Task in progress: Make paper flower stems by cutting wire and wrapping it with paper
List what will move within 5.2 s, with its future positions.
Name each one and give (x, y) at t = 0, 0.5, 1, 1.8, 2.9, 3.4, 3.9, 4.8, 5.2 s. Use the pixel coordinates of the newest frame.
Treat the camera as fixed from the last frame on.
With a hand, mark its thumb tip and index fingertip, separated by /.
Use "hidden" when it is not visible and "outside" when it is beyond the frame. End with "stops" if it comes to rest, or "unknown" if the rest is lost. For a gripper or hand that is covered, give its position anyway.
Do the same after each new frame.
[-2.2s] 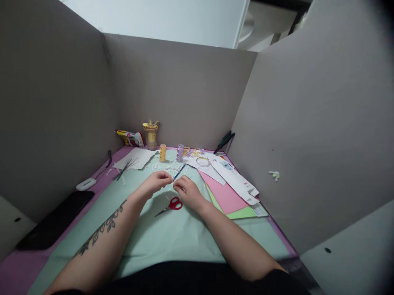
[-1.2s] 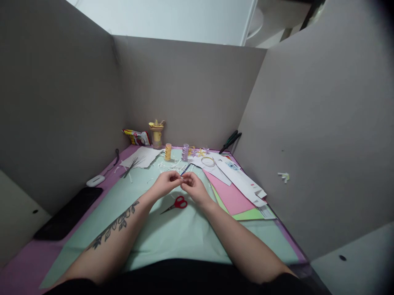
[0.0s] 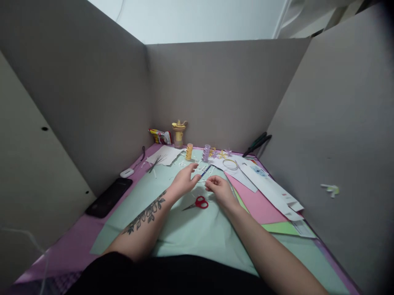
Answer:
black smartphone: (111, 197) (111, 197) (111, 195) (117, 190) (114, 194) stops
left hand: (200, 176)/(200, 167) (149, 194)/(144, 192) (123, 196)/(106, 190) (121, 196)/(115, 185) (125, 197)/(112, 189) unknown

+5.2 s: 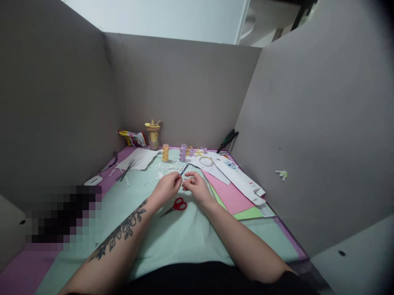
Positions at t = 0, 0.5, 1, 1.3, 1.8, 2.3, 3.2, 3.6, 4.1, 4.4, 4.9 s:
left hand: (180, 180)/(181, 183) (180, 180)/(180, 184) (177, 190)/(179, 194) (177, 188)/(177, 191) (175, 180)/(176, 183) (176, 181)/(178, 184) (178, 191)/(180, 195) (176, 183)/(176, 186) (177, 181)/(178, 184) (179, 185)/(179, 189) (177, 187)/(178, 191)
right hand: (183, 182)/(186, 177) (182, 183)/(184, 184) (187, 182)/(188, 181) (186, 183)/(184, 183) (181, 184)/(182, 184) (180, 185)/(181, 188) (188, 179)/(187, 181) (182, 183)/(183, 184) (180, 186)/(181, 187) (184, 183)/(185, 185) (183, 181)/(184, 183)

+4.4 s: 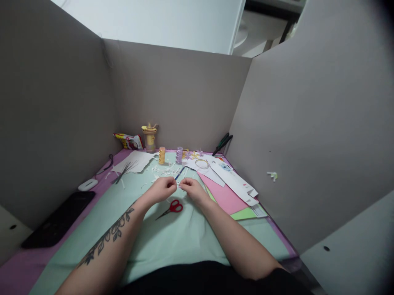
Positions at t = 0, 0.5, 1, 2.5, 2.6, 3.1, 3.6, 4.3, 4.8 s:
left hand: (175, 186)/(174, 191) (172, 189)/(173, 193) (172, 182)/(173, 186) (172, 182)/(171, 186) (172, 182)/(170, 186) (175, 180)/(170, 185) (174, 178)/(170, 183) (177, 183)/(174, 187) (176, 182)/(175, 187)
right hand: (179, 185)/(181, 187) (179, 183)/(179, 185) (176, 186)/(179, 185) (179, 186)/(177, 188) (179, 186)/(177, 188) (179, 186)/(177, 187) (186, 179)/(184, 179) (178, 183)/(176, 181) (179, 183)/(178, 183)

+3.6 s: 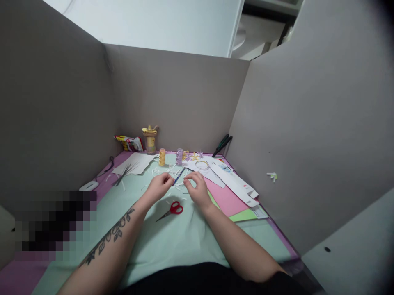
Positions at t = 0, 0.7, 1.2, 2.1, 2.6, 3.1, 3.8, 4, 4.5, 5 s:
left hand: (174, 179)/(171, 184) (177, 184)/(175, 189) (176, 184)/(175, 188) (176, 194)/(177, 198) (174, 185)/(173, 189) (176, 183)/(173, 187) (175, 183)/(174, 187) (175, 183)/(174, 187) (143, 189)/(144, 178) (22, 255)/(40, 241)
right hand: (186, 181)/(185, 180) (178, 185)/(177, 182) (179, 185)/(178, 184) (182, 184)/(180, 186) (179, 187)/(177, 189) (181, 187)/(178, 189) (177, 183)/(178, 182) (177, 183)/(179, 185) (185, 179)/(186, 181) (183, 181)/(184, 183)

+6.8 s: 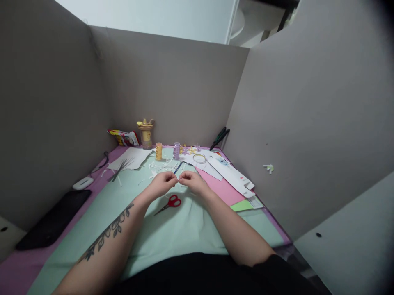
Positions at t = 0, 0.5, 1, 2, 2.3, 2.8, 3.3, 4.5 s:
left hand: (177, 180)/(176, 185) (173, 183)/(173, 187) (172, 177)/(172, 181) (172, 181)/(172, 185) (171, 177)/(171, 181) (174, 178)/(172, 183) (168, 169)/(166, 175) (175, 175)/(175, 180)

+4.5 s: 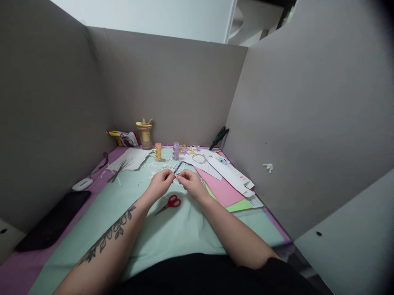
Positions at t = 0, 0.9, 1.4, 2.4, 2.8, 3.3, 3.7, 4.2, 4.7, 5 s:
left hand: (174, 175)/(174, 180) (174, 188)/(175, 193) (172, 178)/(172, 183) (174, 177)/(173, 182) (174, 179)/(173, 183) (176, 184)/(176, 189) (175, 187)/(176, 192) (174, 179)/(174, 184) (175, 178)/(174, 182) (172, 172)/(170, 178)
right hand: (178, 177)/(179, 180) (181, 180)/(178, 181) (178, 178)/(179, 178) (176, 180)/(176, 177) (177, 181)/(179, 182) (179, 182)/(179, 183) (179, 177)/(179, 179) (178, 180)/(177, 181) (179, 180)/(176, 182) (187, 173)/(186, 167)

